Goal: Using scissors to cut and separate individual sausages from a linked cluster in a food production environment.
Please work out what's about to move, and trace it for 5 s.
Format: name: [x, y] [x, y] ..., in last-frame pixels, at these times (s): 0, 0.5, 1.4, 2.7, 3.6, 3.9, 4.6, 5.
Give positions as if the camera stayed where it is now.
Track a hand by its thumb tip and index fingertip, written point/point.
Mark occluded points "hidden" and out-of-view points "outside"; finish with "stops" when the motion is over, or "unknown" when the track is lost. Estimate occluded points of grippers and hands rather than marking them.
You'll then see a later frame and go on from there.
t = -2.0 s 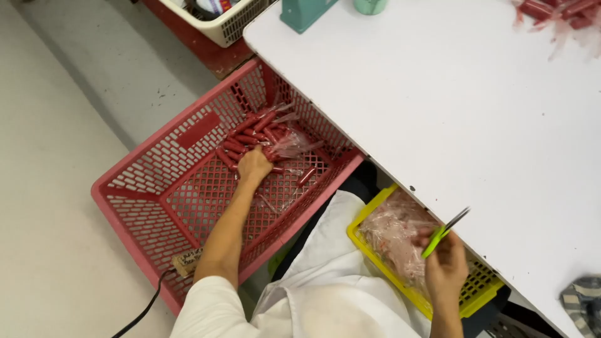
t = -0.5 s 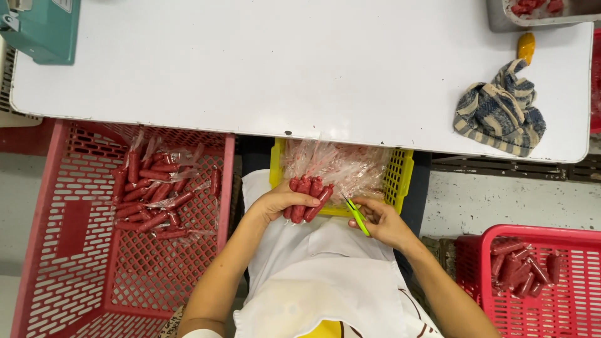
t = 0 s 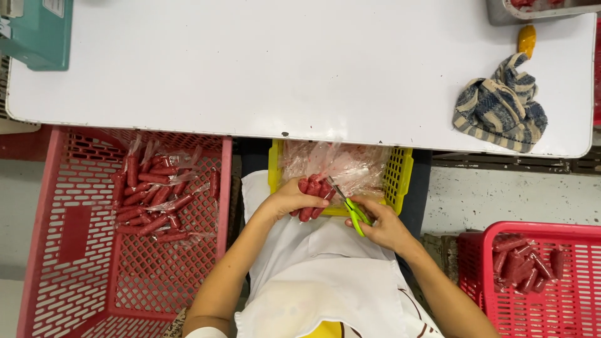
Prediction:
green-handled scissors: [349, 205] [352, 206] [358, 202] [353, 200] [352, 200] [355, 202] [349, 198] [362, 197]
left hand: [331, 207]/[316, 199] [330, 211]/[322, 198] [330, 205]/[322, 180] [327, 219]/[325, 194] [325, 216]/[320, 199] [325, 218]/[319, 200] [328, 218]/[324, 200] [326, 216]/[307, 209]
right hand: [349, 223]/[348, 197] [351, 221]/[352, 197] [361, 223]/[361, 200] [353, 217]/[350, 193] [357, 217]/[352, 195] [358, 219]/[352, 196] [353, 218]/[347, 193] [362, 215]/[362, 194]

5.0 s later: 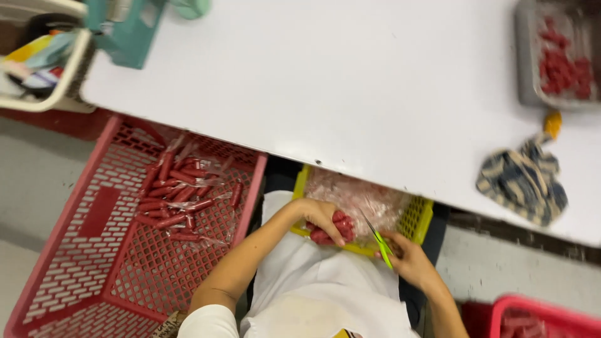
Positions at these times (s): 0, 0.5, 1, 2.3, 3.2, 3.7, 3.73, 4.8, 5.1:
green-handled scissors: [377, 237] [368, 225] [350, 180] [344, 132] [343, 131] [343, 130] [343, 129] [352, 134] [326, 211]
bunch of red sausages: [333, 228] [233, 95] [202, 84] [201, 90] stops
bunch of red sausages: hidden hidden hidden [159, 167] [155, 169] [146, 170] [141, 166] [172, 175] [179, 191]
left hand: [344, 247]/[325, 237] [237, 101]/[227, 93] [219, 106]/[187, 74] [160, 172]/[154, 168] [158, 182]/[158, 171] [147, 167]/[146, 175] [149, 166]/[145, 171] [185, 183]/[182, 177] [188, 193]/[186, 185]
right hand: [376, 255]/[378, 234] [378, 243]/[370, 219] [357, 198]/[351, 174] [332, 143]/[341, 133] [328, 142]/[338, 134] [327, 141]/[337, 132] [328, 141]/[338, 132] [337, 144]/[346, 134] [325, 223]/[322, 198]

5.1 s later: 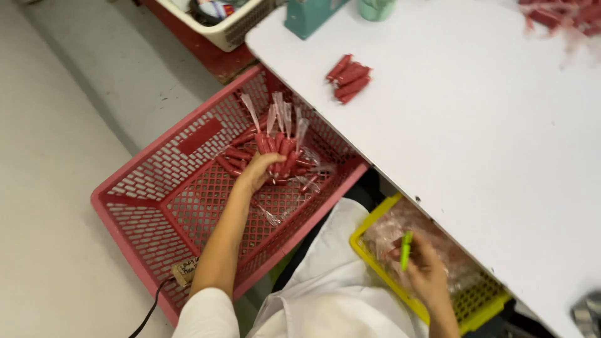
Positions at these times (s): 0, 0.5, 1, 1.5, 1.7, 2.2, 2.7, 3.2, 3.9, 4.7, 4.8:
green-handled scissors: [407, 246] [425, 294] [409, 304] [421, 299] [423, 296] [426, 297] [420, 296] [426, 295] [423, 302] [424, 301] [420, 293]
bunch of red sausages: [278, 154] [392, 232] [394, 238] [391, 241] [395, 250] [401, 256] [391, 259] [393, 268] [381, 266] [378, 245] [373, 218]
left hand: [285, 160]/[285, 152] [408, 245]/[411, 236] [412, 251]/[410, 244] [409, 252]/[409, 246] [415, 263]/[416, 254] [423, 280]/[427, 266] [407, 281]/[415, 267] [403, 288]/[398, 279] [384, 285]/[379, 276] [382, 258]/[388, 253] [378, 230]/[391, 217]
right hand: [402, 257]/[407, 232] [412, 311]/[427, 287] [401, 321]/[412, 298] [411, 315]/[424, 293] [412, 309]/[425, 287] [416, 313]/[428, 290] [411, 311]/[420, 288] [414, 308]/[427, 285] [415, 320]/[424, 296] [414, 316]/[424, 299] [411, 307]/[419, 290]

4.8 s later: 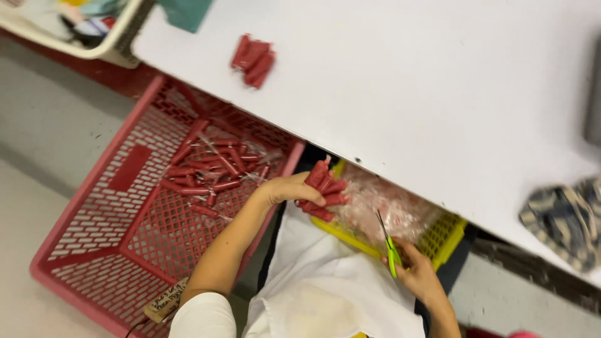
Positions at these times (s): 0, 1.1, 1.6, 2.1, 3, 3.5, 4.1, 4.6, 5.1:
green-handled scissors: [389, 243] [390, 203] [410, 137] [408, 143] [406, 144] [351, 206] [400, 245] [390, 255] [394, 258]
bunch of red sausages: [322, 191] [219, 58] stops
bunch of red sausages: hidden hidden [228, 162] [246, 159] [193, 153] [233, 158] [375, 219] [372, 225] [373, 228]
left hand: [324, 203]/[334, 186] [208, 75]/[189, 55] [247, 152]/[219, 155] [250, 164]/[248, 152] [195, 165]/[194, 143] [247, 166]/[238, 140] [358, 229]/[405, 189] [351, 232]/[399, 195] [357, 236]/[401, 199]
right hand: [384, 260]/[388, 241] [389, 225]/[392, 198] [395, 144]/[407, 137] [394, 150]/[405, 141] [392, 151]/[405, 140] [346, 220]/[348, 197] [395, 264]/[402, 236] [387, 274]/[394, 251] [389, 272]/[394, 250]

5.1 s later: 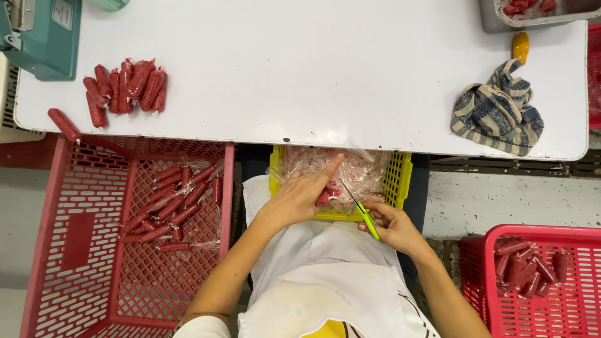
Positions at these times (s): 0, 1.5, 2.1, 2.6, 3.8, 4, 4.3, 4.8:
green-handled scissors: [362, 210] [361, 209] [360, 213] [340, 229] [354, 194] [347, 185] [336, 182] [336, 188]
bunch of red sausages: [325, 193] [325, 178] [325, 181] [328, 168] [316, 126] [315, 132] [302, 138] [301, 138]
left hand: [316, 207]/[338, 155] [329, 195]/[327, 141] [327, 196]/[328, 143] [329, 153]/[334, 168] [311, 117]/[315, 112] [314, 118]/[319, 114] [306, 127]/[300, 119] [306, 129]/[296, 117]
right hand: [363, 226]/[360, 203] [361, 227]/[359, 205] [360, 231]/[357, 208] [347, 246]/[335, 216] [344, 203]/[355, 183] [336, 199]/[349, 175] [326, 200]/[327, 181] [336, 204]/[329, 190]

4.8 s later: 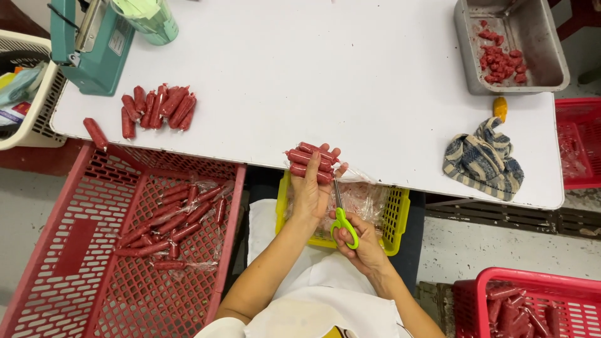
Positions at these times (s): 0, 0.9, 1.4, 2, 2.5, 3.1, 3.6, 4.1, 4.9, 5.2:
green-handled scissors: [340, 212] [344, 208] [342, 210] [343, 211] [344, 213] [347, 215] [345, 220] [355, 228] [371, 136] [374, 137]
bunch of red sausages: [313, 162] [320, 166] [320, 168] [320, 173] [315, 176] [318, 180] [313, 184] [277, 170] [284, 165] [159, 92]
left hand: [319, 155]/[309, 145] [336, 167]/[311, 146] [336, 170]/[311, 147] [334, 174]/[311, 152] [327, 172]/[311, 155] [327, 173]/[323, 167] [325, 180]/[320, 173] [295, 168]/[277, 157] [304, 178]/[287, 150] [186, 95]/[136, 65]
right hand: [339, 227]/[333, 214] [339, 223]/[336, 209] [336, 225]/[335, 211] [335, 227]/[337, 208] [334, 228]/[338, 212] [347, 231]/[337, 218] [343, 237]/[337, 224] [348, 244]/[348, 228] [360, 146]/[371, 132] [364, 149]/[368, 133]

